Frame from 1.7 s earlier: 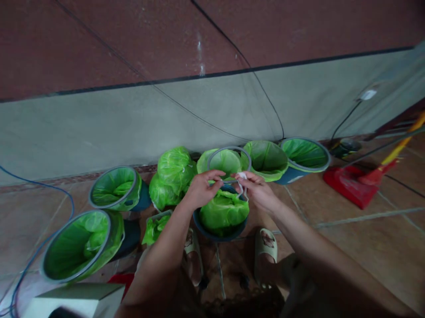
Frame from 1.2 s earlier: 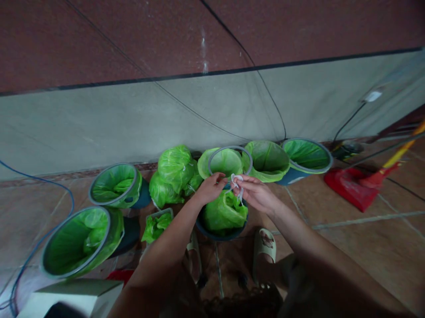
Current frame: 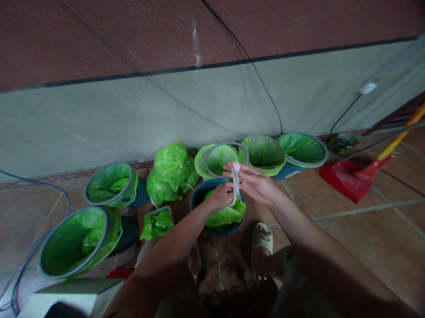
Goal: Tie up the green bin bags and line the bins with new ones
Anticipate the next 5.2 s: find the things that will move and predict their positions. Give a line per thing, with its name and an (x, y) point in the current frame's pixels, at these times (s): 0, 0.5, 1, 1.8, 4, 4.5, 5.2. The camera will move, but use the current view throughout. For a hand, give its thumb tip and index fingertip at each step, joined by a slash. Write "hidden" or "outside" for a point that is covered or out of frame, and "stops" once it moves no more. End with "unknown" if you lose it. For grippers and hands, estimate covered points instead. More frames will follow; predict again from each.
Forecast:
left hand: (236, 193)/(238, 200) (226, 181)/(228, 187) (237, 196)/(239, 204) (236, 190)/(238, 198) (220, 180)/(224, 183) (227, 186)/(225, 190) (222, 183)/(229, 181)
right hand: (238, 174)/(230, 167) (240, 174)/(233, 170) (234, 176)/(229, 166) (237, 177)/(238, 174) (229, 188)/(224, 190) (236, 197)/(231, 198) (230, 187)/(223, 184)

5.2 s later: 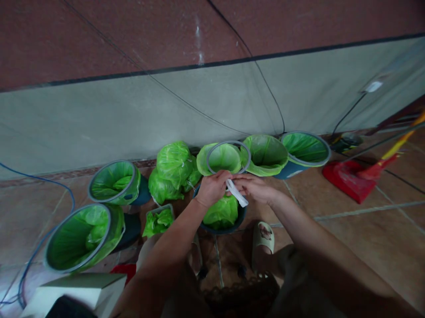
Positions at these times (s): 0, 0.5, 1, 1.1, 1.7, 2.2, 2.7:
left hand: (224, 181)/(231, 180) (224, 180)/(224, 180) (222, 179)/(222, 184) (224, 173)/(225, 182) (231, 186)/(232, 190) (230, 185)/(229, 185) (226, 186)/(230, 184)
right hand: (232, 185)/(225, 183) (238, 182)/(235, 186) (242, 183)/(238, 185) (239, 181)/(234, 182) (233, 183)/(227, 169) (235, 182)/(232, 186) (232, 189)/(230, 192)

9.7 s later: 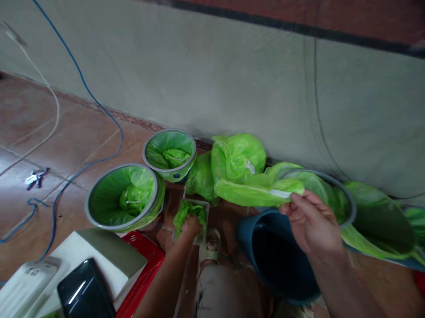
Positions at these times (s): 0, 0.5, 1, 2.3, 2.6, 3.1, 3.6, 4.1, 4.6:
empty green bin bag: (258, 192) outside hidden outside hidden hidden outside outside hidden
left hand: (202, 226)/(200, 217) outside unknown

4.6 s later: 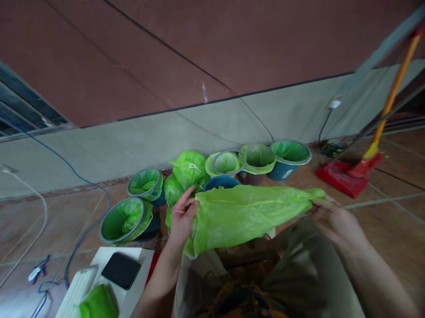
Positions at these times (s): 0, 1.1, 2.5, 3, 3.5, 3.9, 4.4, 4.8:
empty green bin bag: (246, 215) (252, 223) (265, 189) (264, 190) (251, 167) (218, 214) (209, 236) (197, 254)
left hand: (199, 202)/(194, 187) (198, 174)/(195, 173) (197, 201)/(197, 205) (193, 202)/(195, 202) (155, 178)/(156, 181) (153, 199)/(152, 196) (186, 221)/(184, 223) (172, 229)/(171, 229)

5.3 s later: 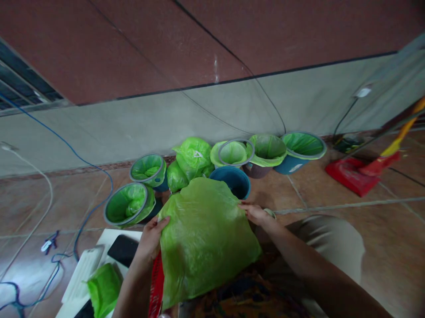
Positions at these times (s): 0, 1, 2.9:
empty green bin bag: (203, 238) (218, 200) (231, 189)
left hand: (172, 219)/(171, 215) (160, 209)/(159, 193) (232, 179)/(229, 179)
right hand: (238, 206)/(237, 203) (276, 200)/(268, 186) (234, 187)/(234, 185)

